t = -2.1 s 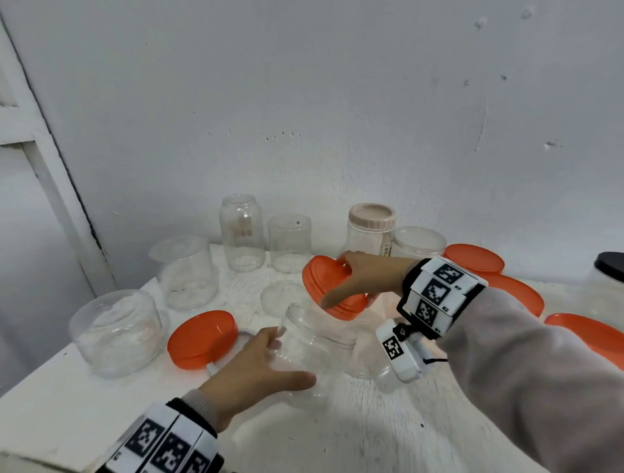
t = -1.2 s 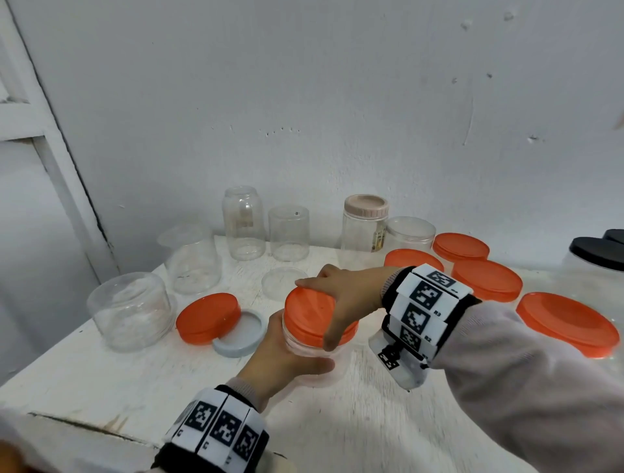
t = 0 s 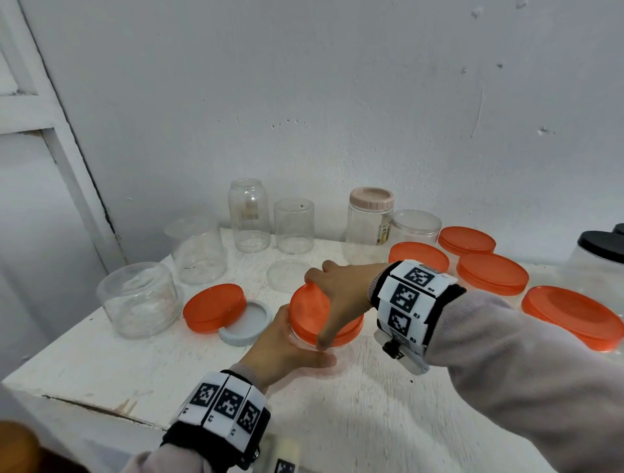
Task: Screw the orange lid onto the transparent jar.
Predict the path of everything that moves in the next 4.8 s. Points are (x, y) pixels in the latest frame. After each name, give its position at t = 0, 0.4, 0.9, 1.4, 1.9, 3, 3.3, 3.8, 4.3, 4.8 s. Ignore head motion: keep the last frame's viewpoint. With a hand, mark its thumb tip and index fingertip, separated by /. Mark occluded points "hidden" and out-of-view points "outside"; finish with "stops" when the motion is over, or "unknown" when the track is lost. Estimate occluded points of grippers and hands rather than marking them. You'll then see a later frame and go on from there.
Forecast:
right hand: (316, 352)/(304, 286) (306, 343)/(308, 283) (297, 339)/(304, 285) (293, 334)/(306, 285) (296, 329)/(309, 282) (299, 333)/(308, 280) (289, 331)/(309, 286) (293, 334)/(303, 286) (304, 339)/(295, 288) (311, 347)/(293, 288)

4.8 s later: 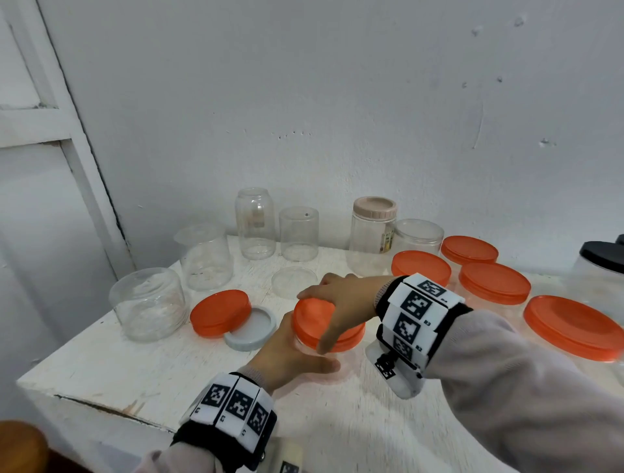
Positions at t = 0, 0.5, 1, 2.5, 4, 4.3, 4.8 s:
orange lid: (328, 324) (327, 324) (323, 323) (340, 304) (429, 303) (375, 292) (375, 292)
wide transparent jar: (327, 361) (326, 360) (325, 361) (333, 354) (444, 351) (424, 346) (424, 346)
wide transparent jar: (148, 304) (148, 304) (148, 304) (148, 304) (149, 298) (148, 280) (117, 274)
left hand: (340, 367)/(311, 308) (340, 369)/(311, 310) (339, 368)/(310, 308) (341, 371)/(311, 308) (173, 294)/(156, 258) (163, 253)/(157, 233) (122, 249)/(140, 253)
right hand: (313, 352)/(296, 294) (307, 348)/(298, 293) (313, 345)/(297, 292) (300, 342)/(304, 287) (437, 330)/(466, 294) (380, 315)/(397, 272) (197, 333)/(225, 288)

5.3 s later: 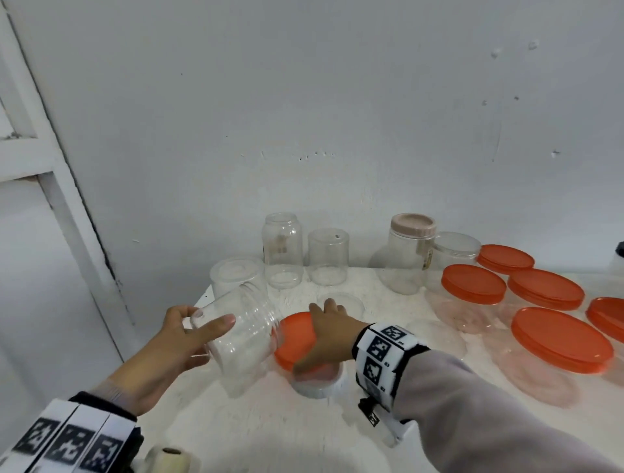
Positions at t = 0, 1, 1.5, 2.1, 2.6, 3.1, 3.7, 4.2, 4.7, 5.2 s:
orange lid: (300, 341) (456, 318) (427, 317) (394, 337) (393, 344) stops
wide transparent jar: (235, 332) (420, 381) (396, 364) (395, 376) (392, 381) stops
left hand: (230, 330)/(214, 309) (430, 406)/(389, 340) (393, 404)/(370, 331) (397, 394)/(385, 325) (397, 397)/(374, 328) stops
right hand: (292, 373)/(308, 309) (441, 324)/(447, 286) (415, 332)/(411, 282) (397, 369)/(365, 303) (391, 377)/(366, 311) (384, 374)/(361, 312) (378, 369)/(365, 311) (378, 369)/(361, 314) stops

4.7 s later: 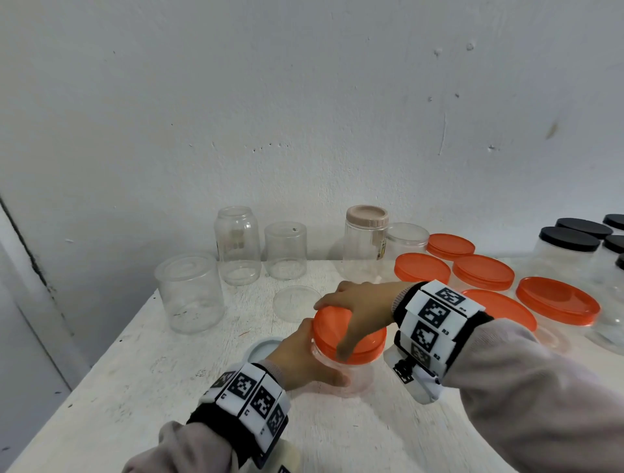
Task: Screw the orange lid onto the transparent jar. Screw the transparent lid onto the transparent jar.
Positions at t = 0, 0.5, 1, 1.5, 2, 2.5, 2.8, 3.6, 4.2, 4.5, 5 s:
left hand: (349, 383)/(326, 320) (350, 383)/(326, 321) (351, 382)/(326, 320) (351, 382)/(325, 319) (350, 382)/(325, 319) (350, 382)/(325, 319) (350, 381)/(326, 320) (351, 383)/(327, 319) (352, 386)/(327, 322) (349, 386)/(328, 322) (256, 278)/(248, 253)
right hand: (333, 359)/(312, 307) (331, 357)/(312, 307) (338, 361)/(315, 299) (333, 358)/(316, 301) (332, 362)/(318, 301) (336, 363)/(319, 301) (315, 354)/(329, 302) (335, 370)/(321, 301) (320, 357)/(327, 298) (318, 356)/(328, 298) (329, 368)/(335, 300)

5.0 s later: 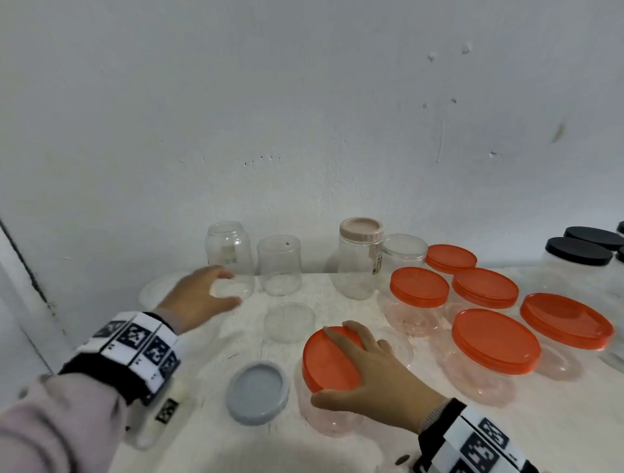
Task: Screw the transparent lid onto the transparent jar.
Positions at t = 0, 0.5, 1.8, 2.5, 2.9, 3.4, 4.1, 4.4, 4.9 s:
orange lid: (337, 362) (559, 343) (361, 339) (315, 309) stops
wide transparent jar: (333, 405) (480, 428) (403, 395) (383, 365) hidden hidden hidden hidden hidden
tall transparent jar: (166, 295) (190, 312) (192, 303) (184, 305) (190, 309) (194, 313) (202, 329) (180, 331) (165, 330)
transparent lid: (390, 346) (390, 346) (390, 346) hidden hidden hidden (298, 291) (235, 292) (224, 306)
left hand: (241, 301)/(234, 274) (205, 291)/(172, 275) (179, 291)/(190, 289) (195, 307)/(199, 320) (205, 328)/(219, 330) (213, 340)/(209, 315) (223, 367)/(220, 313) (226, 345)/(222, 292) (224, 349)/(219, 301)
right hand: (311, 403)/(322, 325) (509, 462)/(486, 328) (377, 376)/(402, 323) (322, 320)/(342, 298) (340, 327)/(349, 328) (333, 333)/(361, 314) (260, 292)/(296, 254) (215, 317)/(222, 263) (210, 334)/(205, 280)

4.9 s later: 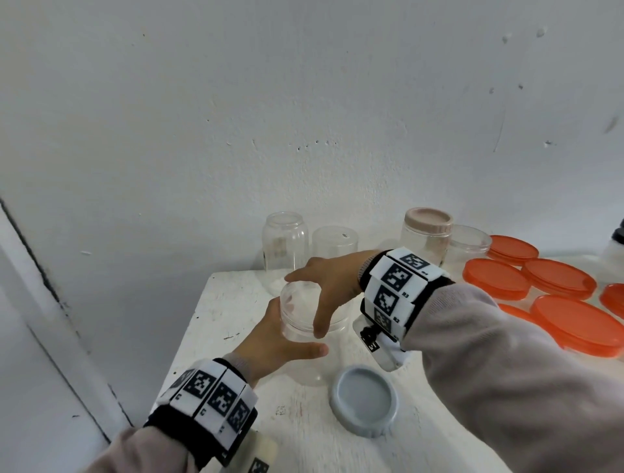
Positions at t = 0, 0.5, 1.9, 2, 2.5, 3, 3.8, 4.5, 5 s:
small transparent jar: (335, 246) (335, 246) (335, 246) (335, 246) (335, 246) (335, 246) (335, 246) (333, 254) (356, 240)
left hand: (328, 352)/(314, 299) (331, 353)/(312, 292) (327, 349)/(297, 293) stops
right hand: (315, 336)/(285, 276) (308, 340)/(286, 284) (309, 335)/(287, 277) (312, 336)/(280, 282) (309, 338)/(280, 283) (314, 337)/(283, 279) (295, 319)/(289, 283) (319, 251)/(337, 226) (342, 245)/(371, 209)

